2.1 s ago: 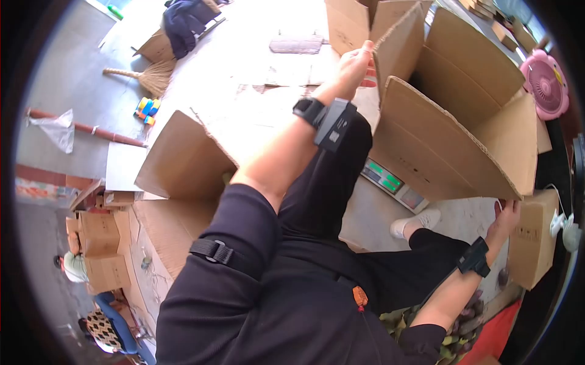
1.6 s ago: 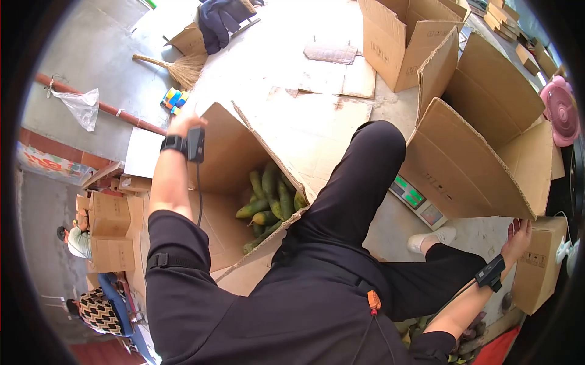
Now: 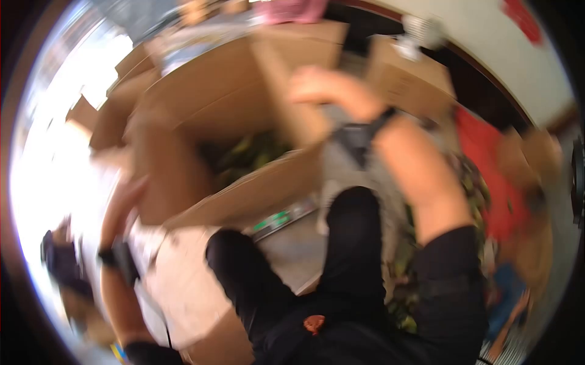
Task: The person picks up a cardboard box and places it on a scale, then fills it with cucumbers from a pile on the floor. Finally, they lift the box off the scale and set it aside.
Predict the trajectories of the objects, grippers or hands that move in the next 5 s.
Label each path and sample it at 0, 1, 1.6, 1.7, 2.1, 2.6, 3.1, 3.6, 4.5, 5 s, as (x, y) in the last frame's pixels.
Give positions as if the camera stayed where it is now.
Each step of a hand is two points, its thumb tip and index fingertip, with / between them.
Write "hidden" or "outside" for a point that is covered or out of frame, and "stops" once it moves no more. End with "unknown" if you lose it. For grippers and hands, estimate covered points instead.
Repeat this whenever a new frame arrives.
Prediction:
open cardboard box with torn flap edges: (229, 137) (149, 293) (142, 316) stops
open cardboard box with printed flaps: (119, 114) (119, 114) (119, 114) (119, 114) (119, 114) (119, 114) (148, 114) (164, 118) (244, 122) (266, 168)
left hand: (145, 181)/(150, 185) (111, 338)/(113, 342) (93, 294)/(89, 287) (110, 275)/(101, 266) (303, 247)/(279, 229) (253, 143)/(253, 127) (146, 126)/(136, 122) (133, 104)/(130, 107) (180, 141)/(178, 133) (230, 233)/(219, 216)
right hand: (294, 98)/(294, 99) (140, 275)/(141, 273) (185, 208)/(198, 215) (222, 185)/(233, 195) (279, 179)/(286, 181) (295, 176)/(300, 174) (299, 179)/(302, 175) (293, 184)/(297, 179) (295, 207)/(299, 199) (311, 233)/(308, 226)

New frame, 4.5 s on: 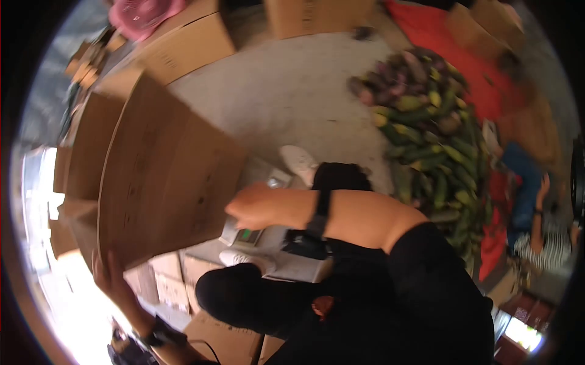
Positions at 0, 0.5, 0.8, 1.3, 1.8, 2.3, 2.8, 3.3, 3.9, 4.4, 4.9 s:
open cardboard box with printed flaps: (151, 173) (179, 203) (181, 205) (183, 205) (192, 217) (189, 209) stops
left hand: (110, 252)/(105, 243) (190, 310)/(174, 298) (209, 326)/(196, 319) (209, 327)/(195, 315) (210, 325)/(168, 314) (217, 292)/(207, 278) (216, 293)/(204, 280) (217, 289)/(201, 277) (211, 288)/(194, 277) (213, 292)/(203, 284) (226, 297)/(215, 293)
right hand: (241, 228)/(243, 216) (268, 253)/(264, 243) (307, 268)/(296, 255) (372, 270)/(359, 252) (390, 268)/(381, 255) (403, 207)/(402, 204) (433, 227)/(431, 226) (419, 243)/(417, 243) (406, 267)/(408, 267) (401, 253)/(402, 257) (427, 248)/(425, 251)

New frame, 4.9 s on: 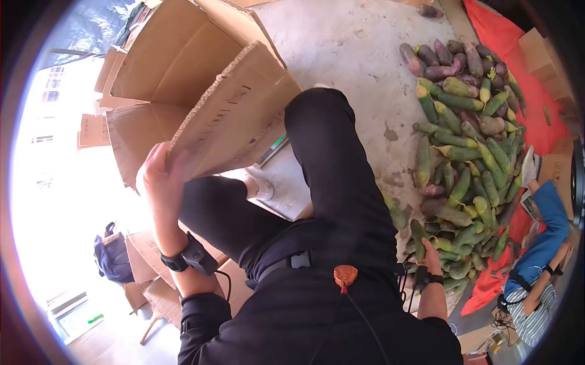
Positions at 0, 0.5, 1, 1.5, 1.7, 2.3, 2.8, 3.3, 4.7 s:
green cucumber: (418, 239) (349, 27) hidden hidden hidden hidden hidden hidden hidden
green cucumber with yellowish end: (395, 212) (395, 212) (395, 212) (395, 212) (395, 212) (370, 169) (388, 164) outside hidden
left hand: (181, 153)/(175, 146) (183, 155)/(176, 148) (182, 151)/(175, 144) (177, 147)/(173, 140) (176, 148)/(172, 139) (172, 150)/(166, 141) (173, 150)/(168, 146) (179, 152)/(172, 152) (168, 150)/(163, 142)
right hand: (423, 239)/(421, 243) (398, 92)/(402, 51) (239, 51)/(239, 37) (417, 197)/(418, 197) (400, 206)/(401, 203) (368, 188)/(371, 181) (380, 180)/(386, 177) (326, 29)/outside (383, 199)/(382, 195)

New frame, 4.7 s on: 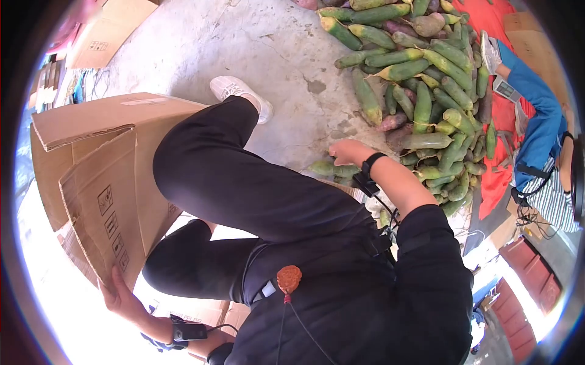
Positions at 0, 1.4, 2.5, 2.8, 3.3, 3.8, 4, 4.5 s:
green cucumber: (331, 169) (335, 94) hidden (56, 284) hidden hidden hidden hidden
green cucumber with yellowish end: (356, 163) (356, 163) (356, 163) (356, 163) (356, 163) (341, 156) (340, 156) (340, 133)
left hand: (112, 270)/(105, 264) (112, 271)/(108, 267) (114, 277)/(112, 278) (114, 273)/(108, 273) (114, 270)/(110, 267) (114, 271)/(107, 267) (115, 272)/(108, 269) (115, 274)/(109, 273)
right hand: (339, 162)/(336, 156) (366, 83)/(360, 78) unknown

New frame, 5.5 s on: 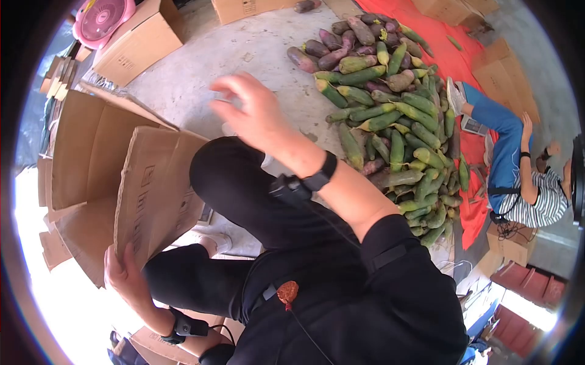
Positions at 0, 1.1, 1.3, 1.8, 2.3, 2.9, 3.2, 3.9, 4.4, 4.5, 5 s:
green cucumber with pointed tip: (397, 151) (397, 151) (397, 151) (393, 141) (376, 131) (99, 46) (122, 201) hidden hidden hidden hidden
green cucumber with thin tail: (426, 185) (426, 185) (426, 185) (426, 185) (426, 185) (426, 185) (426, 185) (426, 185) (426, 182) (425, 181) (412, 180)
right hand: (217, 110)/(221, 95) (362, 160)/(364, 157) (379, 148)/(383, 141) (391, 152)/(403, 147) (379, 132)/(388, 126) (95, 96)/(100, 52) (118, 176)/(114, 130) (365, 189)/(366, 186) (420, 195)/(431, 196) (418, 194)/(430, 197) (409, 185)/(405, 185)

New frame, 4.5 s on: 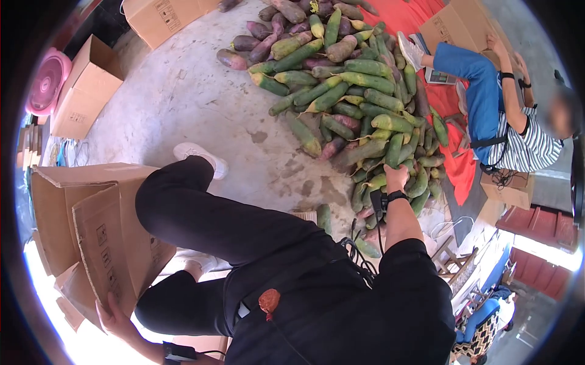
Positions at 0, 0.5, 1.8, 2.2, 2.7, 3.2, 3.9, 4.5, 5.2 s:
green cucumber with thin tail: (394, 150) (376, 153) (321, 100) (313, 100) (301, 92) (34, 188) hidden hidden hidden
right hand: (387, 166)/(402, 165) (371, 160)/(368, 161) (321, 134)/(332, 116) (315, 134)/(327, 106) (302, 134)/(320, 99) (62, 210)/(39, 168) (286, 145)/(284, 133) (373, 183)/(371, 180) (385, 158)/(386, 156)

